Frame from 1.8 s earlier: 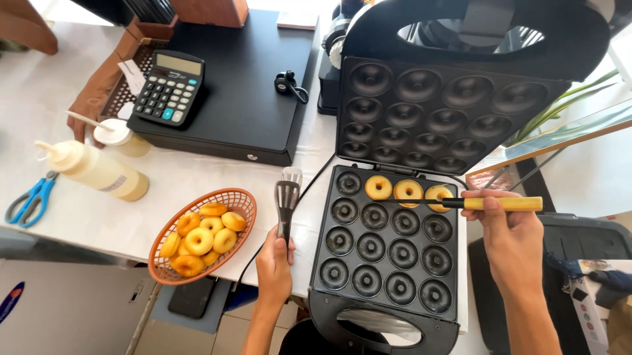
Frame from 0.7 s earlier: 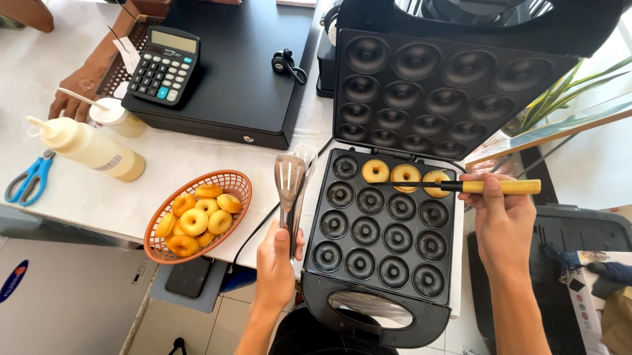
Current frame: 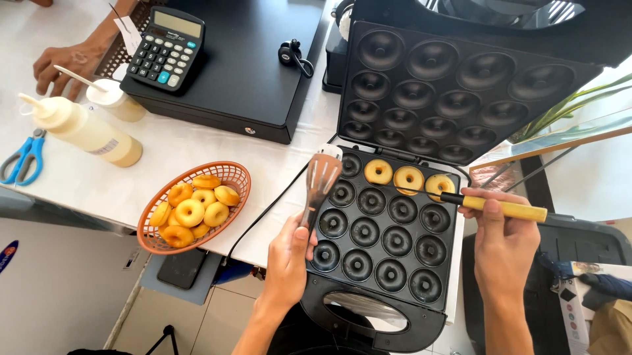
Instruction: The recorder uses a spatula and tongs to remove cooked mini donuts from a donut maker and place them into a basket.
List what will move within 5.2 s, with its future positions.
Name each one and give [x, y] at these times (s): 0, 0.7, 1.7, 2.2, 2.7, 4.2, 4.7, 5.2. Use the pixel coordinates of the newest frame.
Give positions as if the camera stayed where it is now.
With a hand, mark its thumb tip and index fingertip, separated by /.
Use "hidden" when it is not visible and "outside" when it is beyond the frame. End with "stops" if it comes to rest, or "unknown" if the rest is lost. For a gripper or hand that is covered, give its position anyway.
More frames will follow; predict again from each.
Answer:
metal slotted tongs: [317, 193] [329, 203] [339, 202] [342, 201] [330, 193] [340, 205] [339, 207] [332, 210]
yellow-handled spatula knife: [464, 201] [464, 200] [458, 211] [452, 207] [453, 203] [447, 205] [439, 201] [434, 186]
left hand: [302, 226]/[319, 215] [313, 238]/[323, 221] [325, 237]/[329, 218] [326, 236]/[327, 217] [312, 228]/[319, 210] [322, 228]/[320, 228] [320, 234]/[317, 229] [313, 239]/[311, 232]
right hand: [492, 199]/[485, 193] [493, 198]/[486, 191] [484, 214]/[480, 206] [479, 209]/[477, 204] [478, 202]/[477, 198] [465, 208]/[469, 201] [446, 203]/[450, 195] [445, 184]/[462, 173]

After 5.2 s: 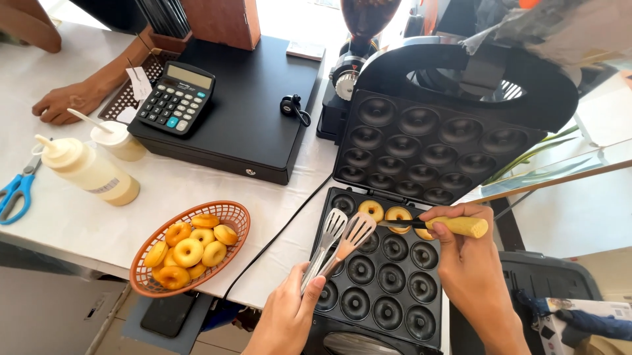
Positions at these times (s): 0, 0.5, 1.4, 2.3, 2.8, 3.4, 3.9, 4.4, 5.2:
metal slotted tongs: [334, 247] [334, 250] [340, 248] [338, 250] [338, 248] [359, 242] [357, 235] stops
yellow-handled spatula knife: [429, 225] [417, 224] [428, 228] [432, 232] [441, 227] [446, 228] [443, 238] [447, 245] [444, 252]
left hand: [318, 274]/[312, 268] [317, 278]/[309, 269] [320, 273]/[318, 268] [318, 275]/[316, 270] [318, 274]/[312, 269] [336, 264]/[334, 282] [337, 257]/[338, 270] [333, 255]/[331, 275] [335, 256]/[333, 272]
right hand: [438, 223]/[452, 213] [426, 226]/[437, 214] [437, 235]/[450, 226] [442, 234]/[455, 226] [459, 229]/[468, 221] [466, 229]/[477, 223] [459, 240]/[470, 233] [470, 249]/[479, 247] [464, 259]/[472, 255]

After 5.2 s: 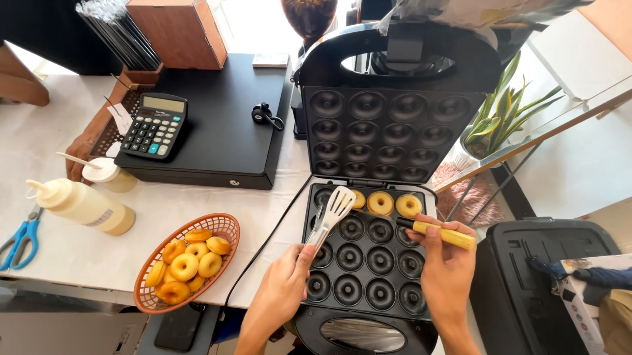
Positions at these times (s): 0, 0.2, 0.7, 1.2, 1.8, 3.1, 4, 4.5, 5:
metal slotted tongs: [329, 219] [328, 220] [327, 223] [315, 225] [322, 228] [328, 215] [322, 212] [320, 211] [319, 207]
yellow-handled spatula knife: [414, 226] [414, 225] [414, 226] [416, 212] [410, 215] [423, 200] [420, 200] [424, 192] [416, 201]
left hand: [310, 244]/[314, 261] [310, 245]/[313, 262] [307, 248]/[311, 266] [296, 256]/[299, 260] [300, 254]/[305, 250] [309, 238]/[312, 236] [305, 236]/[305, 236] [304, 232]/[306, 234] [304, 227]/[306, 231]
right hand: [432, 229]/[441, 224] [435, 228]/[444, 225] [433, 227]/[442, 223] [426, 217]/[433, 212] [424, 214]/[426, 222] [433, 206]/[439, 205] [431, 206]/[438, 204] [438, 196]/[444, 195] [428, 215]/[435, 209]

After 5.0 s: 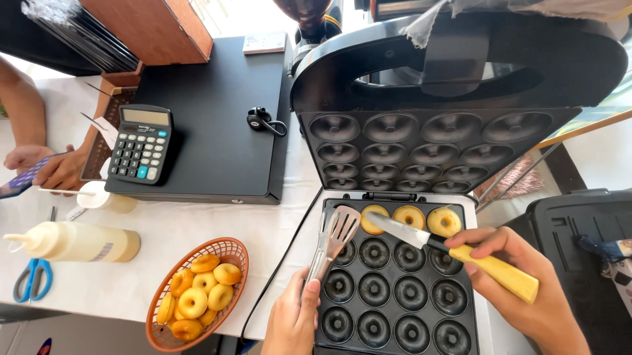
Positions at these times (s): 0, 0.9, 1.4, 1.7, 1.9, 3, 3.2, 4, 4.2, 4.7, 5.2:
metal slotted tongs: [330, 246] [327, 268] [327, 278] [324, 281] [325, 284] [326, 300] [332, 297] [327, 293] [326, 291] [330, 292] [344, 281]
yellow-handled spatula knife: [451, 248] [451, 287] [446, 293] [445, 294] [444, 293] [428, 312] [427, 315] [425, 320] [425, 321] [426, 322] [431, 324]
left hand: [313, 280]/[317, 271] [309, 306]/[307, 290] [310, 319]/[309, 302] [306, 324]/[306, 300] [307, 325]/[305, 305] [307, 344]/[310, 317] [313, 338]/[313, 316] [308, 336]/[310, 314] [308, 332]/[311, 310] [312, 331]/[311, 314] [320, 316]/[334, 327]
right hand: [467, 268]/[477, 262] [464, 307]/[474, 302] [474, 296]/[456, 288] [474, 296]/[456, 287] [473, 295]/[455, 288] [447, 317]/[436, 302] [442, 320]/[431, 313] [430, 327]/[426, 319] [431, 329]/[426, 321] [426, 331]/[428, 318] [436, 336]/[434, 325]

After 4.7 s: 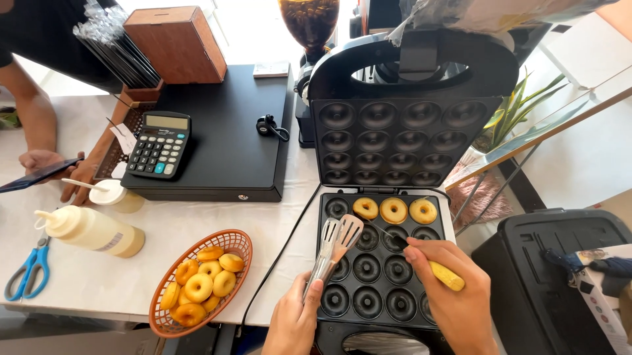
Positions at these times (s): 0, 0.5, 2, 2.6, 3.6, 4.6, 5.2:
metal slotted tongs: [331, 250] [343, 236] [351, 231] [350, 227] [359, 231] [343, 227] [363, 240]
yellow-handled spatula knife: [411, 248] [414, 246] [426, 251] [439, 250] [440, 234] [428, 238] [450, 253]
golden mini donut: [365, 208] [365, 208] [365, 208] [365, 208] [368, 196] [370, 207] [390, 224]
left hand: [316, 278]/[314, 274] [324, 261]/[335, 280] [329, 252]/[342, 271] [332, 246]/[345, 258] [344, 250]/[339, 242] [327, 250]/[335, 244] [347, 260]/[342, 249]
right hand: [411, 254]/[412, 247] [418, 254]/[416, 248] [439, 253]/[436, 245] [453, 248]/[452, 240] [461, 239]/[448, 227] [440, 250]/[434, 236] [477, 255]/[464, 248]

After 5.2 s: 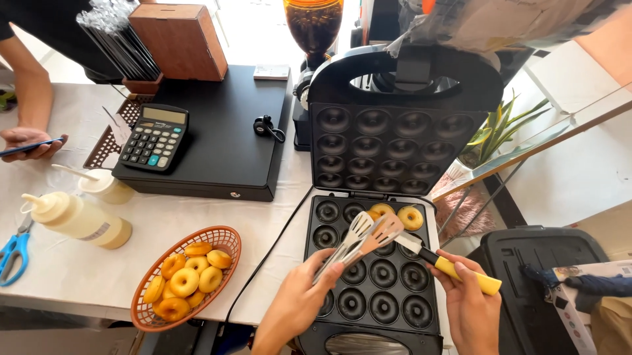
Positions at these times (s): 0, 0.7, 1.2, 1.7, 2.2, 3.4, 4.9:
metal slotted tongs: [355, 245] [348, 241] [311, 239] [282, 259] [224, 262] [160, 224] [343, 258]
yellow-handled spatula knife: [437, 261] [435, 266] [447, 271] [424, 266] [362, 255] [282, 258] [466, 255]
golden mini donut: [381, 231] [368, 231] [367, 228] [341, 233] [292, 234] [226, 237] [226, 237]
left hand: [339, 263]/[334, 253] [326, 262]/[331, 256] [288, 266]/[312, 267] [255, 293]/[285, 285] [192, 301]/[221, 282] [133, 253]/[149, 237] [329, 295]/[321, 275]
right hand: [463, 264]/[451, 257] [465, 267]/[447, 263] [476, 270]/[461, 268] [448, 261]/[434, 260] [380, 248]/[371, 250] [293, 271]/[292, 260] [504, 260]/[489, 251]

